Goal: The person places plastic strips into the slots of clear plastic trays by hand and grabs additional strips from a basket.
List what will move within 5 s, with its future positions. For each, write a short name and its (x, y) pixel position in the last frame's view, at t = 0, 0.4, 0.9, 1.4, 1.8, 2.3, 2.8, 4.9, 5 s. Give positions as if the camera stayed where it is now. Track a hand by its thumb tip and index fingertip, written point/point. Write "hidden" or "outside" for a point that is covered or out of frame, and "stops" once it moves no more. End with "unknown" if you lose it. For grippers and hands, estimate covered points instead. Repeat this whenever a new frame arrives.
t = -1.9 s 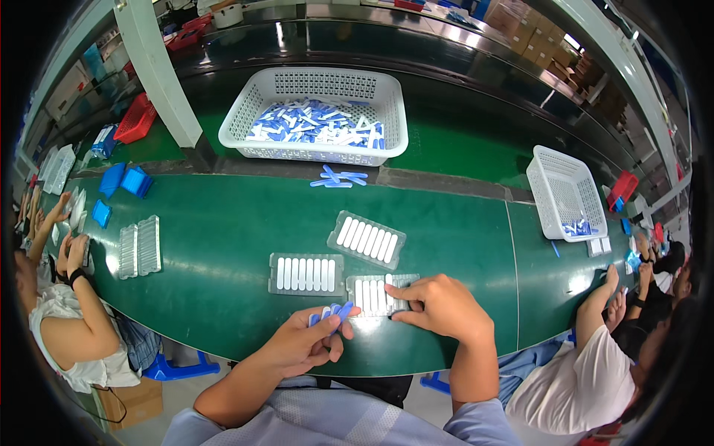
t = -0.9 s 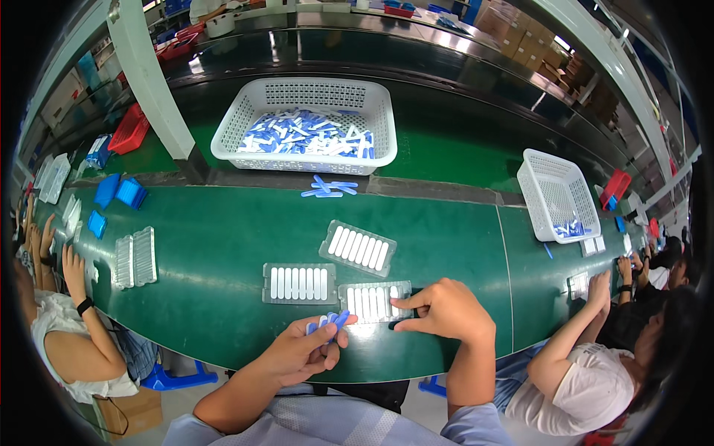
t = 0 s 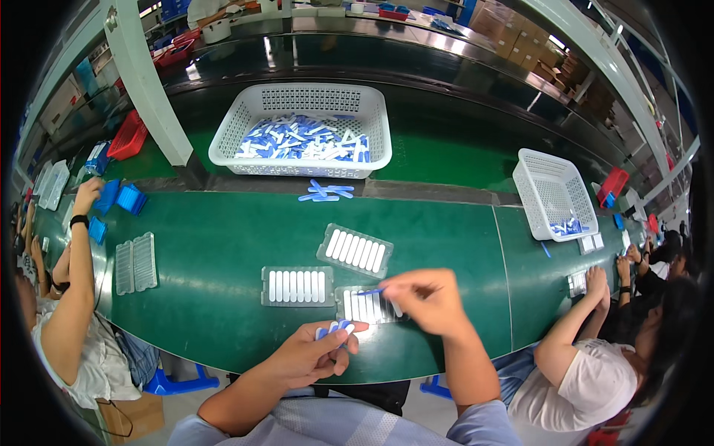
bunch of blue and white plastic strips: (335, 330) (348, 331) (338, 329) (332, 331) (341, 335) (318, 329) (288, 329) (188, 310) (188, 310)
clear tray filled with strips: (297, 287) (297, 287) (297, 287) (297, 287) (297, 287) (297, 287) (297, 287) (112, 223) (104, 225)
clear tray filled with strips: (371, 304) (371, 304) (371, 304) (371, 304) (371, 304) (371, 304) (371, 304) (179, 222) (167, 221)
left hand: (344, 328)/(363, 328) (353, 330)/(370, 334) (341, 329)/(362, 332) (335, 332)/(357, 336) (346, 337)/(365, 338) (324, 330)/(343, 330) (294, 330)/(312, 329) (188, 308)/(198, 296) (190, 309)/(198, 295)
right hand: (389, 292)/(384, 286) (376, 316)/(367, 310) (389, 303)/(379, 289) (394, 301)/(391, 267) (359, 335)/(357, 312) (400, 300)/(406, 297) (415, 341)/(405, 315) (225, 239)/(219, 200) (211, 234)/(203, 197)

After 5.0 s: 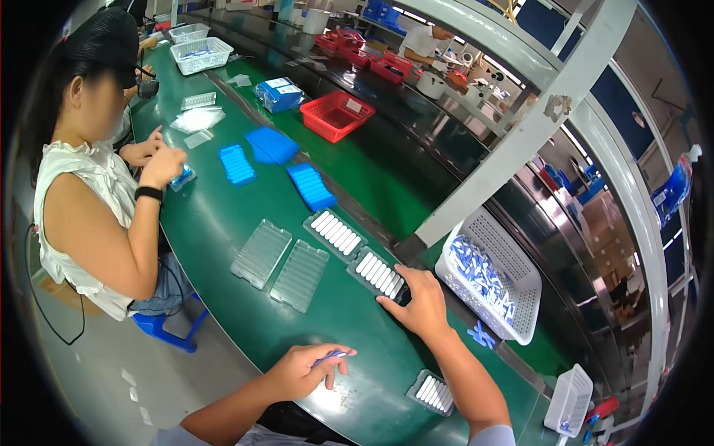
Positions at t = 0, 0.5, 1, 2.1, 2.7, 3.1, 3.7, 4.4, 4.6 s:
bunch of blue and white plastic strips: (330, 357) (320, 317) (312, 279) (421, 320) (413, 332) (411, 342) (406, 338) (411, 367) (409, 365)
clear tray filled with strips: (336, 233) (356, 242) (356, 242) (356, 242) hidden hidden hidden hidden hidden
clear tray filled with strips: (433, 392) (434, 391) (438, 335) (402, 289) stops
clear slotted plastic tray: (300, 275) (300, 275) (303, 294) (368, 386) (403, 419) (412, 414) (416, 408) stops
clear slotted plastic tray: hidden hidden hidden (401, 383) (434, 406) (440, 405) (431, 381) (447, 376) (447, 376)
left hand: (337, 360)/(352, 352) (299, 309)/(324, 297) (300, 281)/(319, 278) (426, 322)/(433, 326) (420, 333)/(428, 338) (421, 342)/(424, 348) (417, 338)/(420, 343) (422, 370)/(421, 375) (423, 368)/(423, 375)
right hand: (384, 302)/(403, 268) (434, 400)/(448, 370) (444, 358)/(451, 342) (387, 415)/(397, 388) (409, 437)/(414, 424) (395, 431)/(445, 409) (412, 426)/(441, 370) (440, 396)/(457, 379) (436, 378)/(441, 370)

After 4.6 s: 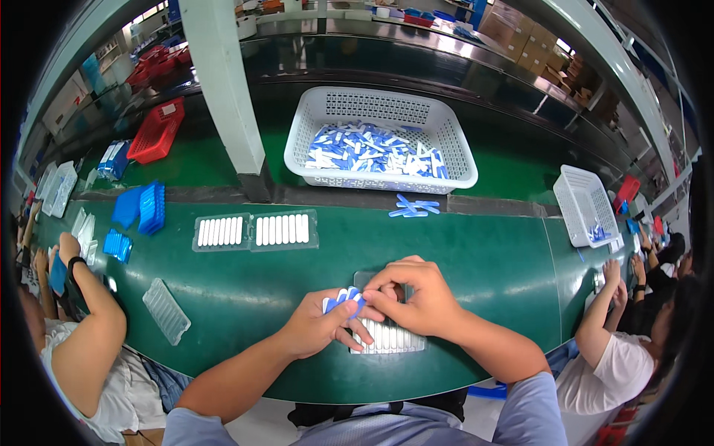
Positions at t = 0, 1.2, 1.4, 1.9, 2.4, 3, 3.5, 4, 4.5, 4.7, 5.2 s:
bunch of blue and white plastic strips: (343, 301) (327, 275) (324, 275) (326, 276) (327, 277) (331, 277) (332, 281) (334, 293) (334, 288) (328, 285) (328, 283)
left hand: (355, 296)/(371, 298) (339, 277)/(355, 271) (336, 274)/(353, 271) (336, 280)/(350, 265) (337, 280)/(352, 271) (337, 279)/(355, 271) (345, 287)/(359, 277) (354, 302)/(359, 296) (350, 294)/(358, 294) (346, 289)/(355, 289) (348, 288)/(355, 287)
right hand: (375, 299)/(375, 287) (384, 252)/(379, 250) (399, 261)/(394, 261) (403, 275)/(398, 269) (386, 292)/(372, 260) (379, 283)/(371, 251) (400, 270)/(397, 271) (361, 289)/(364, 289) (364, 275)/(364, 281) (367, 275)/(365, 276) (401, 251)/(402, 262)

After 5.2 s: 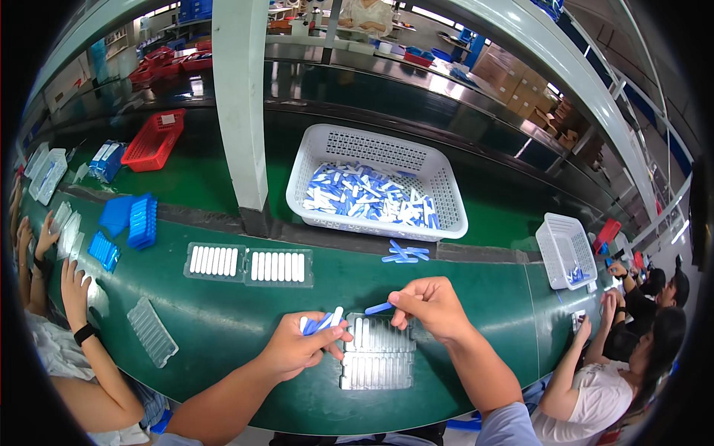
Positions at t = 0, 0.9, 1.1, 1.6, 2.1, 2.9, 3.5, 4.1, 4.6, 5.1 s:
bunch of blue and white plastic strips: (320, 322) (325, 331) (319, 323) (319, 323) (326, 329) (327, 331) (327, 332) (337, 348) (332, 345) (337, 348)
right hand: (393, 297)/(394, 306) (372, 320)/(368, 319) (395, 324)/(388, 314) (397, 323)/(399, 321) (386, 326)/(389, 307) (412, 317)/(409, 316) (388, 337)/(386, 320) (370, 351)/(370, 342) (376, 346)/(376, 339) (374, 348)/(370, 336)

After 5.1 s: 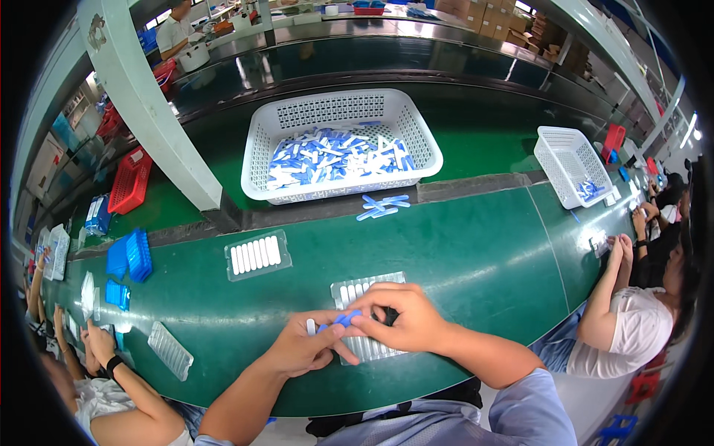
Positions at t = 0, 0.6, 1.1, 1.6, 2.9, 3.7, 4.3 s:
bunch of blue and white plastic strips: (329, 323) (311, 312) (320, 325) (326, 314) (349, 309) (295, 294) (304, 296)
left hand: (340, 323)/(357, 316) (316, 313)/(334, 306) (332, 328)/(349, 320) (324, 319)/(335, 314) (356, 312)/(371, 300) (290, 275)/(312, 274) (304, 286)/(324, 279)
right hand: (363, 317)/(355, 304) (408, 315)/(396, 305) (407, 264)/(404, 264) (423, 257)/(417, 262) (390, 306)/(384, 292) (432, 242)/(434, 248) (400, 292)/(398, 285)

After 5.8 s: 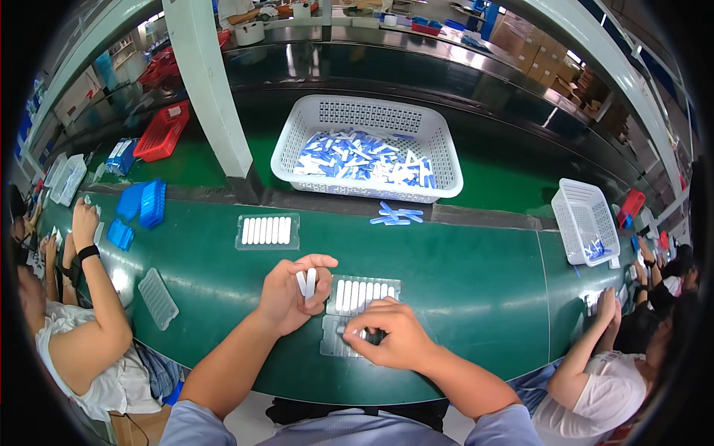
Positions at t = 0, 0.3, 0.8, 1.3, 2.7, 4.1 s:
left hand: (303, 265)/(333, 265) (304, 269)/(335, 270) (292, 264)/(324, 262) (292, 263)/(324, 261) (292, 264)/(324, 260) (353, 316)/(361, 280)
right hand: (349, 334)/(349, 330) (347, 327)/(347, 322) (348, 332)/(350, 330) (361, 335)/(351, 322) (352, 352)/(339, 346) (354, 337)/(351, 330)

